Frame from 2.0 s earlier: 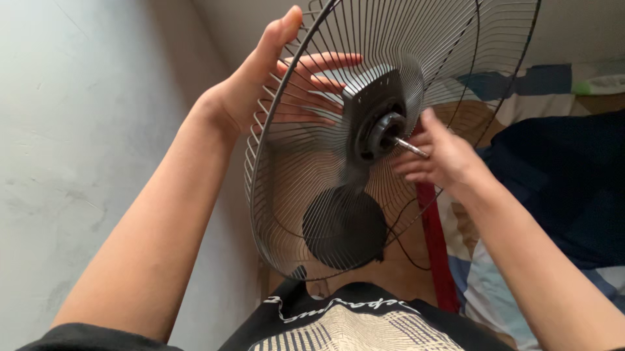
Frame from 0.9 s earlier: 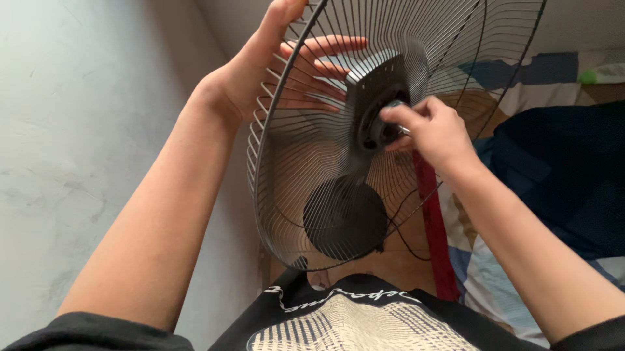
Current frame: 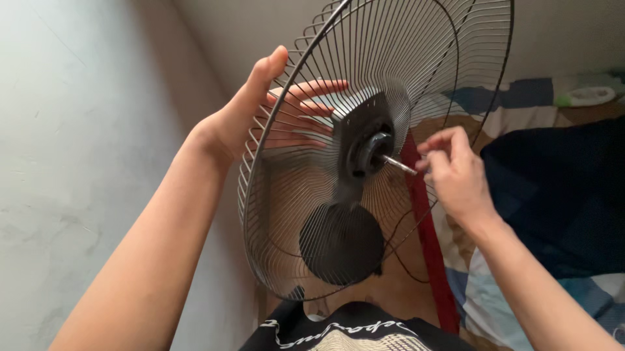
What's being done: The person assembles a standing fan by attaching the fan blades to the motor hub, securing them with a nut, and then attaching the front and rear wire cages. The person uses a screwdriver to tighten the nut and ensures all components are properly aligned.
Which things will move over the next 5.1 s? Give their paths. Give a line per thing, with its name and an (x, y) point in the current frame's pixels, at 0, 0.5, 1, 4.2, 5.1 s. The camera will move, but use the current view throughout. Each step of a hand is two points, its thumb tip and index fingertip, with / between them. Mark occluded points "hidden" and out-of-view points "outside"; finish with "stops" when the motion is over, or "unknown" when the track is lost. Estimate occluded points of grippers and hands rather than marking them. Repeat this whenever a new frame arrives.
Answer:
black cage locking nut: (376, 152) (374, 147) (375, 144) (365, 131) (365, 131)
left hand: (269, 42)/(342, 91) (263, 35)/(346, 81) (262, 30)/(347, 79) unknown
right hand: (434, 151)/(432, 141) (375, 170)/(377, 129) (365, 162)/(394, 130) (416, 93)/(414, 81) (416, 120)/(398, 124)

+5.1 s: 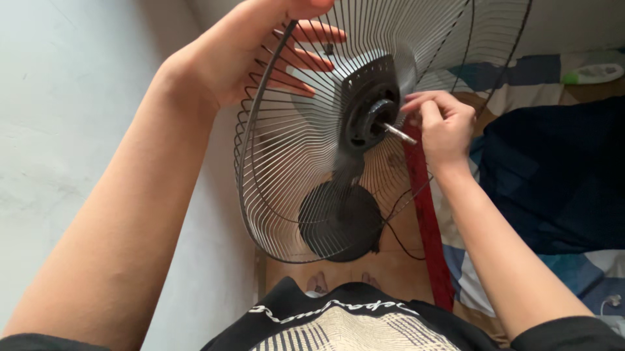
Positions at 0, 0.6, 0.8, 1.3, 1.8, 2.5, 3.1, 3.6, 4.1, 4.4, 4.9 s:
standing fan with rear wire cage: (366, 88) (361, 90) (357, 86) (354, 84) (360, 77) (357, 76) (377, 62) (389, 43) (390, 43) (390, 45) (390, 53)
left hand: (315, 1)/(337, 8) outside/(323, 0) outside outside outside outside outside outside/(274, 13) outside/(287, 15) outside/(285, 21) outside/(287, 28)
right hand: (422, 98)/(404, 102) (423, 100)/(407, 80) (416, 118)/(416, 121) (407, 169)/(407, 165) (417, 125)/(397, 122) (408, 134)/(399, 152) (518, 25)/(509, 32) outside/(384, 41) (381, 28)/(378, 57) (389, 35)/(384, 56) (460, 61)/(464, 56)

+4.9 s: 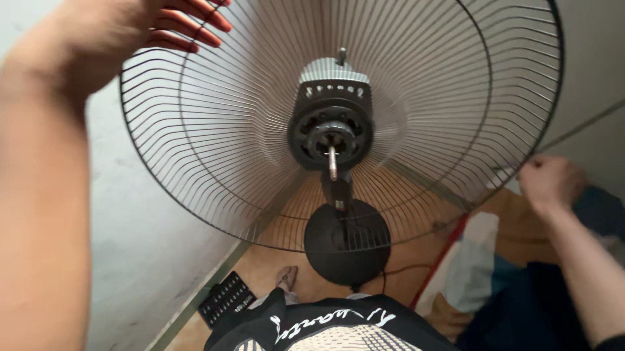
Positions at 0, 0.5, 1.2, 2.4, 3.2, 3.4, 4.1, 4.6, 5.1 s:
standing fan with rear wire cage: (333, 105) (316, 130) (348, 142) (348, 153) (315, 142) (314, 143) (318, 142) (321, 140) (330, 141)
black cage locking nut: (331, 140) (331, 140) (378, 182) (379, 191) (361, 185) (365, 186) (368, 190) (357, 183) (367, 179)
left hand: outside/(221, 10) outside/(229, 5) (348, 100)/(359, 111) (340, 117)/(352, 124) (312, 101)/(302, 118) (313, 107)/(297, 123) (318, 105)/(305, 122) (317, 103)/(297, 116) (324, 103)/(308, 119)
right hand: (518, 166)/(528, 164) (485, 255)/(507, 256) (308, 194)/(356, 175) (374, 191)/(340, 190) (284, 186)/(337, 180) (297, 185)/(345, 193) (360, 183)/(315, 176) (286, 190)/(351, 172) (305, 179)/(351, 189)

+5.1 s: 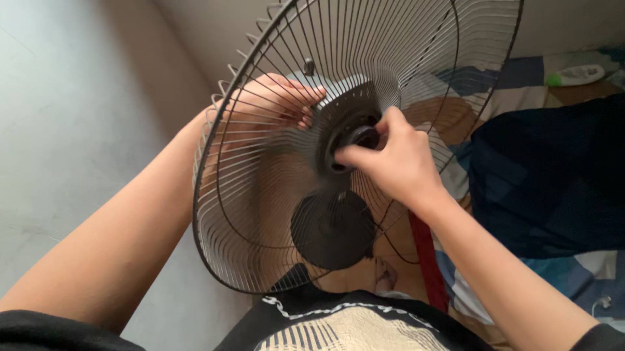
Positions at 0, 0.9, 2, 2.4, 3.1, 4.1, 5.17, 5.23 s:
standing fan with rear wire cage: (344, 112) (349, 108) (345, 105) (345, 106) (337, 107) (344, 105) (340, 198) (340, 198)
black cage locking nut: (360, 143) (366, 143) (366, 134) (368, 133) (355, 134) (356, 136) hidden hidden
left hand: (323, 89)/(315, 111) (324, 92)/(310, 115) (325, 79)/(318, 104) (327, 81)/(321, 100) (306, 86)/(302, 101) (303, 80)/(311, 90) unknown
right hand: (345, 152)/(377, 137) (348, 145)/(368, 154) (348, 138)/(370, 155) (353, 130)/(361, 144) (336, 148)/(377, 127) (388, 138)/(415, 121) outside outside

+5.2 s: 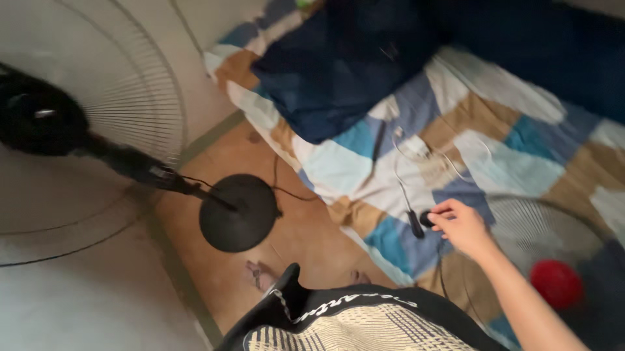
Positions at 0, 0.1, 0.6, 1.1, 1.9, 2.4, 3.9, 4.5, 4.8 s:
translucent three-blade fan propeller: hidden hidden hidden outside outside outside outside (273, 12) (233, 3)
right hand: (432, 219)/(433, 214) (449, 231)/(450, 225) (504, 310)/(513, 314) outside outside outside (508, 56)/(514, 49) outside (218, 6)/outside

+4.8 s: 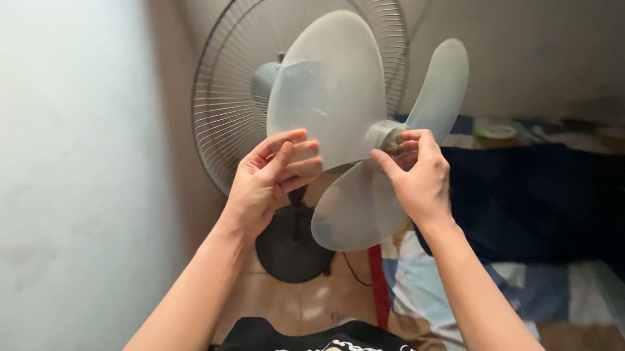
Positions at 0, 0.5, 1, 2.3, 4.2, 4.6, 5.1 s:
standing fan with rear wire cage: (288, 93) (288, 93) (288, 93) (288, 93) (303, 108) (305, 111) (299, 107)
translucent three-blade fan propeller: (387, 141) (392, 108) (495, 109) (317, 116) (367, 163) (356, 161) (351, 161)
left hand: (288, 145)/(302, 133) (271, 119)/(284, 113) (412, 101)/(384, 120) (334, 137)/(302, 94) (213, 42)/(218, 46) (275, 75)/(260, 69) (279, 82)/(272, 90)
right hand: (374, 153)/(403, 137) (395, 115)/(405, 108) (529, 114)/(535, 101) (358, 123)/(348, 122) (369, 166)/(404, 136) (344, 173)/(381, 144) (334, 171)/(373, 140)

